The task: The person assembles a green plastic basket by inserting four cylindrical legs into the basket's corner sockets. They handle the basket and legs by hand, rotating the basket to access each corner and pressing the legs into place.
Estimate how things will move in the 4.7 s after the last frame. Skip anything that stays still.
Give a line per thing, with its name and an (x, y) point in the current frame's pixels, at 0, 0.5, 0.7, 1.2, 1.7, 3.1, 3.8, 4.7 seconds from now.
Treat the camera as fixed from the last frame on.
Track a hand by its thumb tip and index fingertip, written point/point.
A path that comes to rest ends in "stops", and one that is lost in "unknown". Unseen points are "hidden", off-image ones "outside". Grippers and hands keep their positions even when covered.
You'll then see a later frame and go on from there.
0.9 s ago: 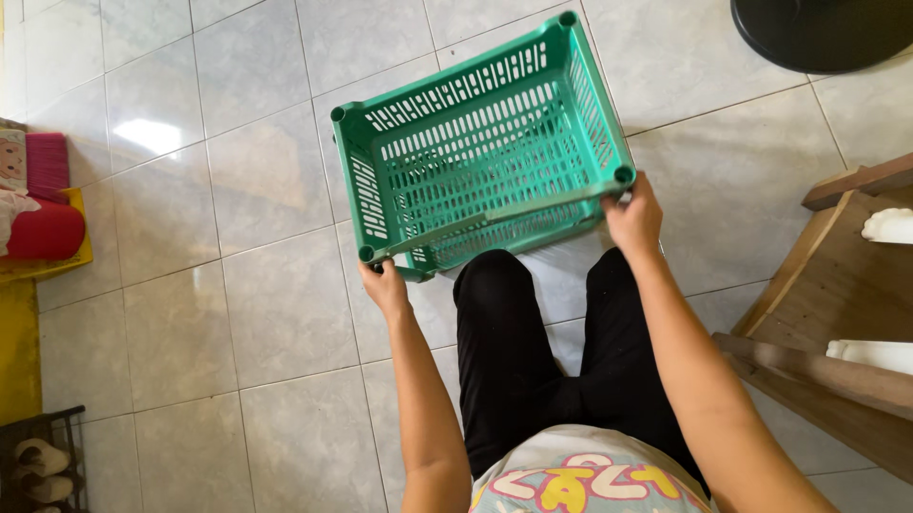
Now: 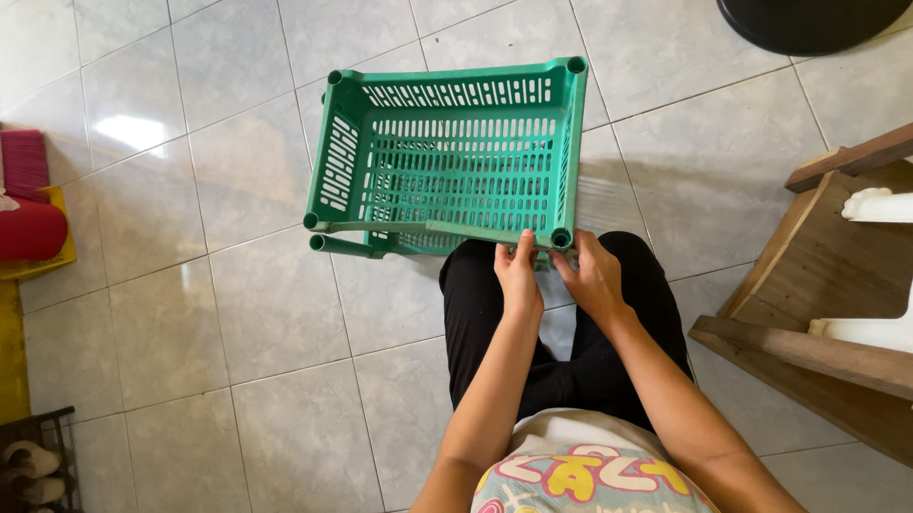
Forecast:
green plastic basket: (451, 160) (453, 155) (458, 159) (468, 157) (513, 136) (510, 146) (514, 146) (568, 15)
green plastic basket with legs: (454, 207) (456, 200) (458, 201) (466, 196) (501, 176) (507, 172) (504, 154) (504, 154)
left hand: (526, 232)/(523, 229) (515, 235)/(511, 230) (516, 240)/(512, 234) (502, 251)/(502, 242) (473, 218)/(464, 217) (585, 269)/(578, 277) (387, 234)/(440, 212) (508, 142)/(457, 115)
right hand: (550, 249)/(565, 232) (547, 263)/(561, 241) (586, 211)/(588, 185) (612, 127)/(618, 106) (642, 173)/(662, 152) (579, 263)/(589, 250) (653, 264)/(658, 249) (722, 119)/(733, 90)

